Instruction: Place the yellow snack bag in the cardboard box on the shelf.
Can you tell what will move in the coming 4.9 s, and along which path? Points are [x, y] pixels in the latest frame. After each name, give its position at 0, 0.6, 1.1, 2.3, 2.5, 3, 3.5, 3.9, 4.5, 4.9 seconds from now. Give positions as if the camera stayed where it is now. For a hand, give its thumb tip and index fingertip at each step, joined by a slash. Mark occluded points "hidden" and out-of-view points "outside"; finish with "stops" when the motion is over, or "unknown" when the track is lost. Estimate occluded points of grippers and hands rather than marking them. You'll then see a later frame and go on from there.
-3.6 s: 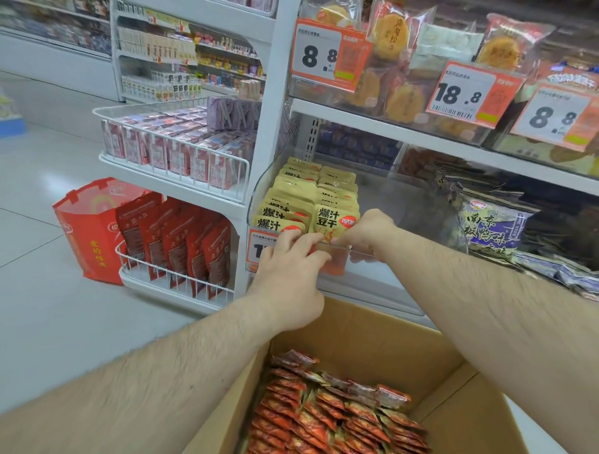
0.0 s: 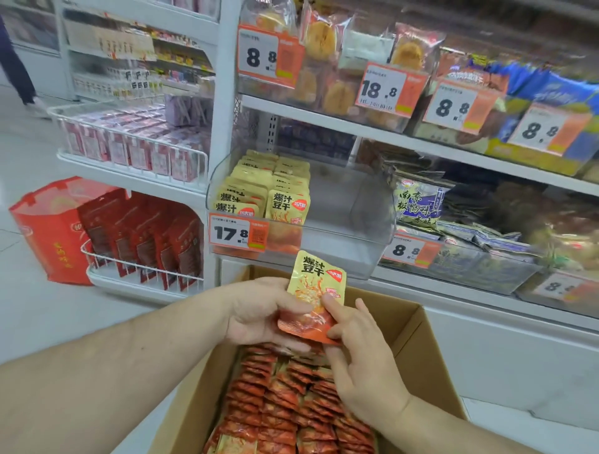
yellow snack bag bunch: [314, 297] [310, 259] [305, 196] [285, 221] stops
yellow snack bag bunch: hidden hidden hidden hidden hidden hidden [332, 345] [271, 344] [258, 355] [269, 341]
left hand: [307, 323]/[321, 312] [298, 274]/[304, 244] [269, 250]/[278, 213] [268, 257]/[279, 226] [278, 258]/[290, 235] [285, 323]/[300, 314] [279, 323]/[287, 321] [284, 328]/[281, 333] [265, 338]/[261, 317] [264, 330]/[269, 321]
right hand: [328, 342]/[326, 331] [311, 260]/[313, 248] [304, 203]/[311, 185] [280, 224]/[292, 221] [294, 205]/[314, 194] [328, 351]/[326, 351] [336, 346]/[336, 346] [286, 353]/[290, 349] [321, 364]/[314, 358] [331, 328]/[328, 328]

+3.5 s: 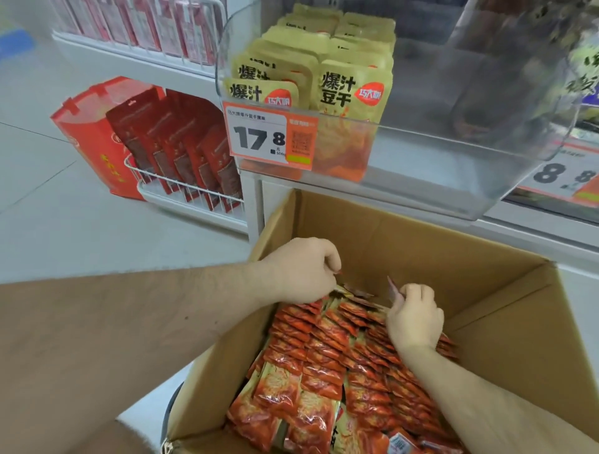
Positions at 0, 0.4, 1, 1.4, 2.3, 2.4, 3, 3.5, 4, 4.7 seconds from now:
yellow snack bag bunch: [395, 290] [317, 295] [304, 296] [317, 283] [332, 207] [335, 211] [381, 40] [349, 121] [340, 132] [344, 127]
left hand: [329, 269]/[340, 268] [335, 277]/[330, 284] [310, 284]/[308, 255] [309, 275]/[317, 262] [333, 194]/[346, 145] [340, 196]/[358, 145] [303, 132]/[293, 74] [308, 152]/[312, 98] [314, 168]/[322, 122] [330, 283]/[340, 262]
right hand: [402, 295]/[402, 294] [335, 316]/[340, 313] [380, 309]/[371, 301] [402, 282]/[400, 284] [353, 210]/[391, 127] [353, 200]/[381, 113] [425, 36]/[421, 2] [351, 96]/[363, 63] [354, 102]/[370, 81] [392, 331]/[395, 330]

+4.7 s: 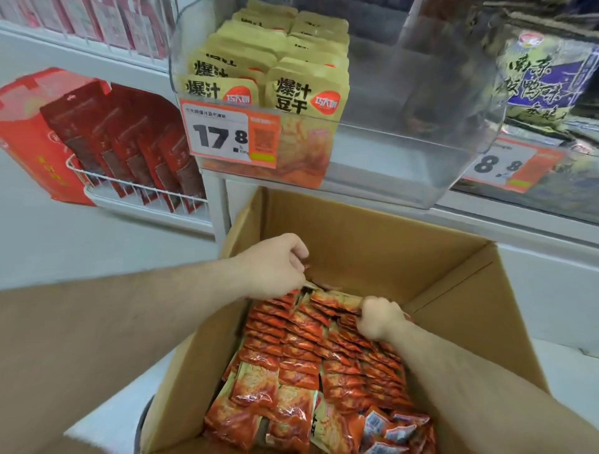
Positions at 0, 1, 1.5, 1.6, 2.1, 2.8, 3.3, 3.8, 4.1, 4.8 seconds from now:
yellow snack bag bunch: [348, 302] [308, 302] [281, 302] [278, 302] [322, 263] [389, 231] [437, 62] [353, 94] [345, 96] [321, 71]

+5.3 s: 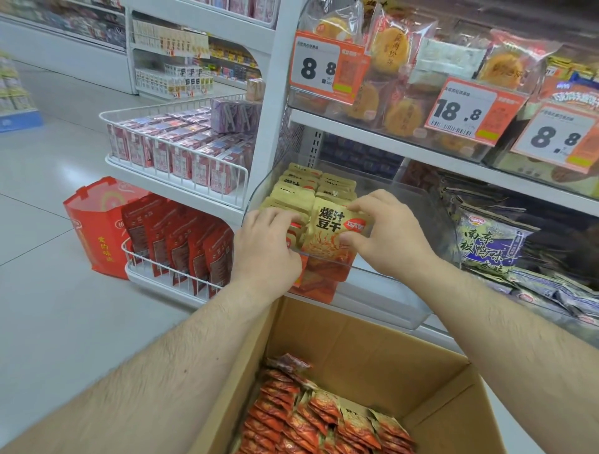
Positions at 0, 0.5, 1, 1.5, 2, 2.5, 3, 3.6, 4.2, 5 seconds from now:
yellow snack bag bunch: [331, 236] [334, 224] [407, 208] [415, 246] [273, 195] [291, 196] [298, 194] [301, 197] [302, 192] [392, 205]
left hand: [284, 248]/[297, 213] [290, 253]/[303, 206] [308, 266]/[341, 207] [344, 256]/[347, 209] [282, 183]/[276, 187] [292, 180]/[298, 185] [298, 176]/[303, 186] [300, 178]/[304, 182] [303, 176]/[308, 178] [345, 215]/[338, 194]
right hand: [338, 233]/[344, 210] [358, 202]/[362, 209] [444, 195]/[441, 199] [450, 227]/[449, 233] [399, 199]/[384, 233] [367, 196]/[323, 227] [357, 188]/[329, 212] [363, 182]/[329, 206] [365, 202]/[323, 228] [394, 218]/[392, 214]

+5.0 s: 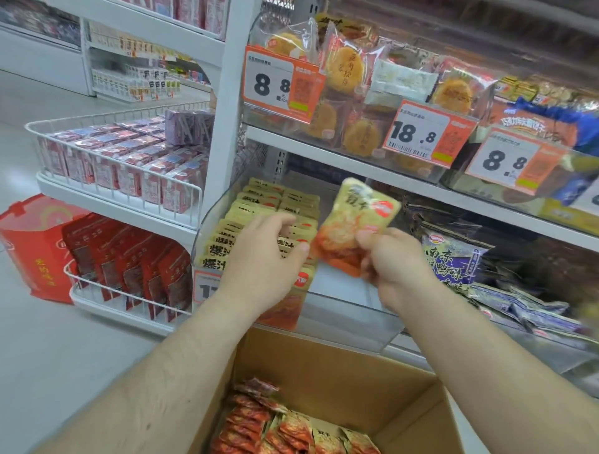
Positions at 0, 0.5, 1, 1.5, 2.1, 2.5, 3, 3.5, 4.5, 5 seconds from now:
yellow snack bag bunch: [353, 227] [336, 225] [332, 221] stops
yellow snack bag bunch: hidden hidden hidden hidden hidden [328, 437] [295, 445] [269, 438] [274, 448] [316, 430]
left hand: [304, 241]/[296, 218] [304, 276]/[291, 249] [304, 278]/[290, 250] [310, 281]/[293, 241] [294, 413]/[297, 381] [290, 440]/[291, 414] [299, 420]/outside [272, 446]/[270, 428] [271, 442]/[269, 433] [323, 410]/[329, 423]
right hand: [355, 241]/[353, 237] [335, 228]/[330, 226] [337, 213]/[339, 220] [340, 228]/[344, 228] [317, 421]/[317, 424] [350, 450]/[343, 449] outside outside/[346, 450] [351, 426]/[350, 432] outside

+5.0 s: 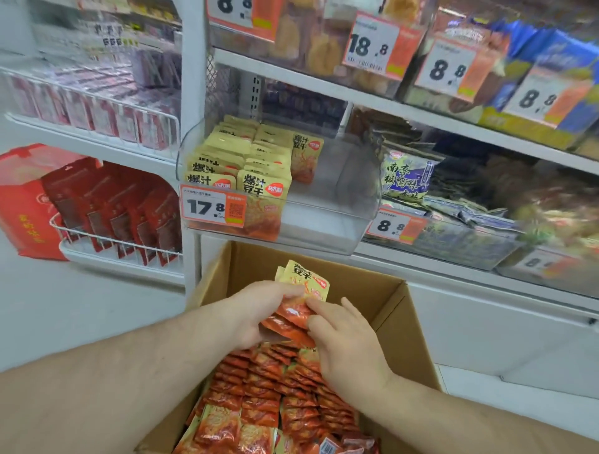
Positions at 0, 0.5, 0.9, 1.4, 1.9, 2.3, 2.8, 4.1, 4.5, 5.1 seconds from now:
yellow snack bag bunch: [297, 301] [306, 260] [309, 225] [317, 165] [308, 160] [307, 158] [307, 158] [304, 165] stops
yellow snack bag: hidden hidden hidden hidden hidden hidden hidden [318, 322] [271, 330] [263, 328]
yellow snack bag: hidden hidden hidden hidden hidden hidden hidden hidden [343, 339] [336, 351]
left hand: [302, 289]/[308, 300] [297, 275]/[311, 249] [308, 240]/[318, 206] [288, 204]/[299, 190] [278, 215]/[291, 209] [276, 216]/[291, 209] [278, 207]/[293, 198] [287, 319]/[285, 322] [271, 329]/[273, 326] [268, 332]/[271, 321]
right hand: [314, 334]/[307, 323] [318, 258]/[323, 260] [316, 228]/[317, 226] [314, 163]/[323, 164] [316, 156]/[314, 160] [320, 157]/[313, 160] [318, 164]/[313, 171] [331, 318]/[331, 324] [283, 329]/[282, 329] [320, 349]/[340, 357]

